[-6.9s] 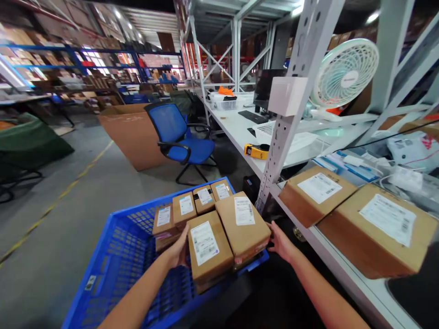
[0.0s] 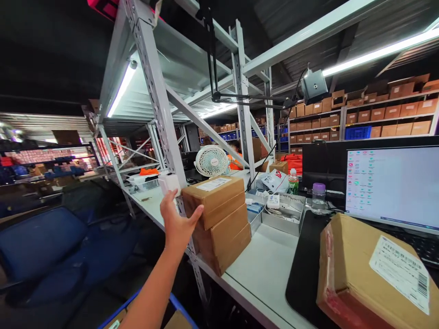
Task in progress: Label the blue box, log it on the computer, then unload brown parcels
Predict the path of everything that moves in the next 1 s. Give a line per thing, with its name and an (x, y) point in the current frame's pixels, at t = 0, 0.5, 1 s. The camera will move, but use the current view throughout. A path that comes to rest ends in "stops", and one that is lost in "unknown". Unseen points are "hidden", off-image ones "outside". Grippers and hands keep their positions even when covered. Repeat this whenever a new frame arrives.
brown parcel with red tape: hidden (383, 291) (365, 280)

